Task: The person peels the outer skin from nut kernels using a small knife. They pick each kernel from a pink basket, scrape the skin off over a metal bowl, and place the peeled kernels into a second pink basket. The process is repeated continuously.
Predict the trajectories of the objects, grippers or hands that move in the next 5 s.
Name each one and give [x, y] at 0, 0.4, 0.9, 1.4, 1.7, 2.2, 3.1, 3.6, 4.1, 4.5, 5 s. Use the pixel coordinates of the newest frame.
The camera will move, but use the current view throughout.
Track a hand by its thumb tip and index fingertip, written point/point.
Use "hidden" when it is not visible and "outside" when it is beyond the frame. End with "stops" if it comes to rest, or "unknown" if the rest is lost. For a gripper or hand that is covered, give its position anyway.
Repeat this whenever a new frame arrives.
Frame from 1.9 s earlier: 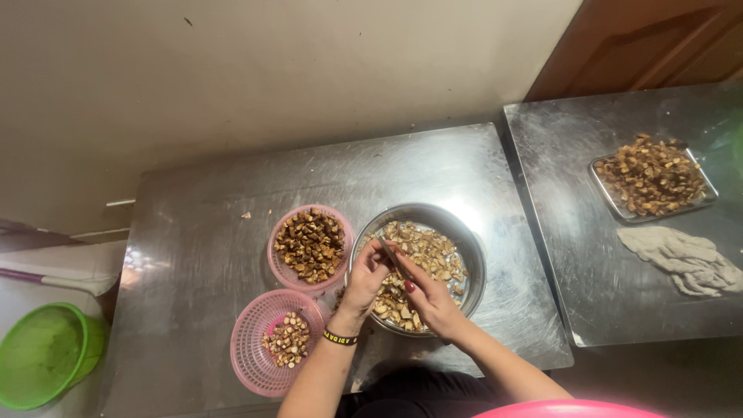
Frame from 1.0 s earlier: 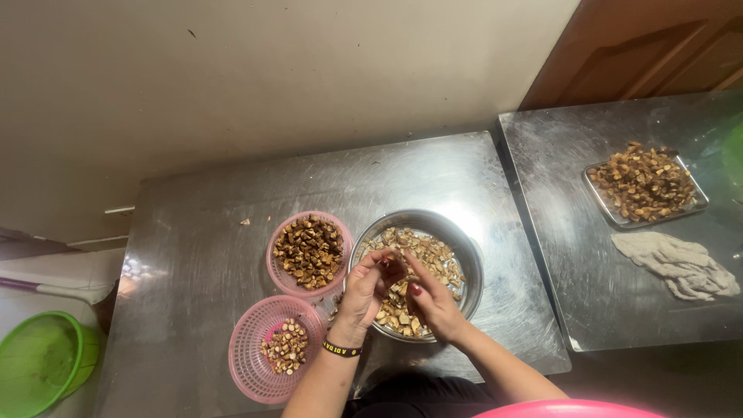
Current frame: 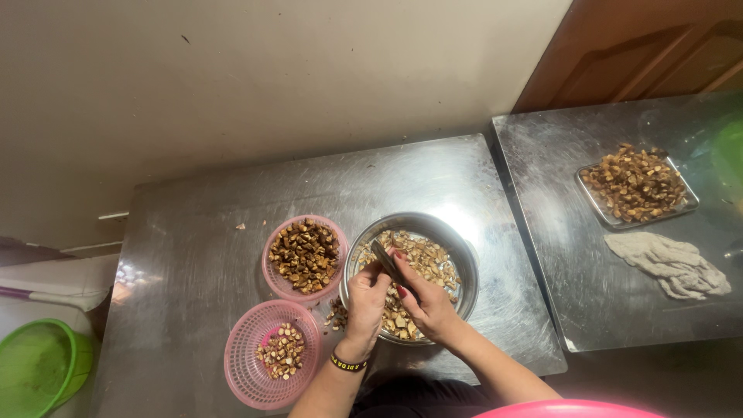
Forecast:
small knife with wooden handle: [399, 278] [414, 275] [402, 282] [423, 276] [409, 275] [400, 270] [400, 271] [399, 277] [401, 274] [420, 280] [435, 290]
right hand: [403, 291]/[399, 257] [417, 271]/[404, 251] [402, 295]/[398, 261] [427, 264]/[407, 250] [409, 282]/[402, 254] [405, 280]/[397, 257] [404, 280]/[394, 258] [403, 291]/[396, 256] [404, 282]/[400, 260] [424, 267]/[415, 251] [434, 279]/[428, 256]

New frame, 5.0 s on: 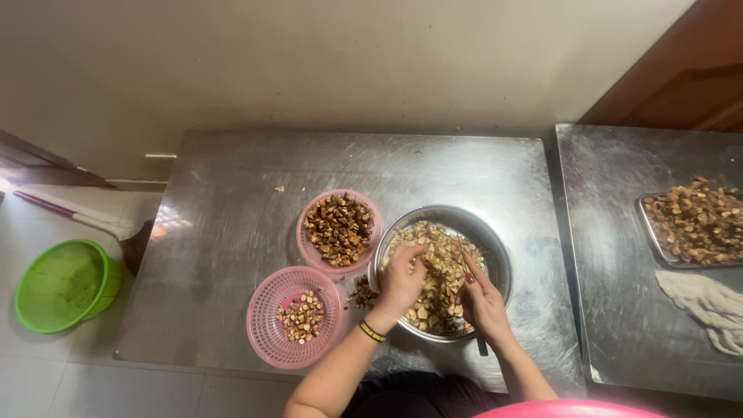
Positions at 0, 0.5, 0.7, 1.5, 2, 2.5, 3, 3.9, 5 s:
small knife with wooden handle: [468, 290] [472, 288] [463, 288] [411, 279] [398, 283] [368, 302] [397, 269] [428, 271] [451, 270]
brown nut kernel: hidden hidden [356, 229] [385, 267] [373, 267] [348, 256] [384, 255] [403, 246] [423, 244]
left hand: [421, 258]/[426, 249] [367, 230]/[364, 218] [363, 229]/[361, 216] [396, 271]/[403, 260] [371, 274]/[375, 259] [350, 257]/[353, 243] [386, 256]/[392, 245] [398, 251]/[404, 242] [417, 249]/[422, 239]
right hand: [469, 278]/[467, 254] [475, 269]/[454, 292] [467, 276]/[454, 258] [414, 294]/[408, 257] [399, 283]/[389, 261] [375, 312]/[357, 278] [401, 287]/[398, 253] [427, 276]/[423, 245] [457, 258]/[450, 234]

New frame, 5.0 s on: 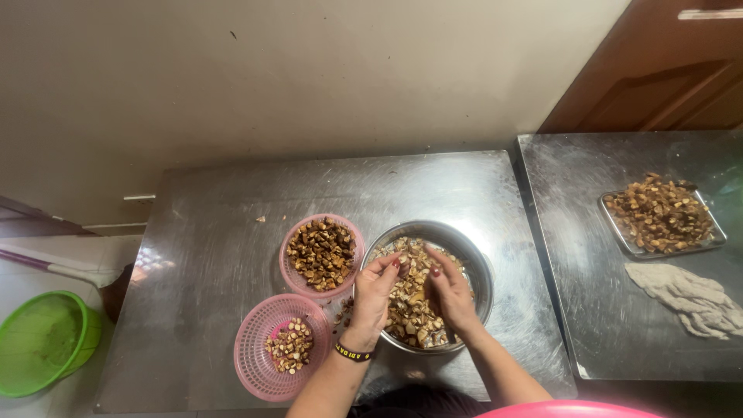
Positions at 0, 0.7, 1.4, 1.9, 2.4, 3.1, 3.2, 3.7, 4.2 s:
small knife with wooden handle: [431, 282] [419, 280] [411, 278] [427, 281] [410, 279] [419, 280] [412, 281] stops
right hand: [434, 270]/[426, 247] [421, 278]/[409, 259] [412, 291]/[410, 261] [428, 276]/[421, 250] [409, 292]/[406, 260] [420, 285]/[414, 254] [413, 293]/[408, 260] stops

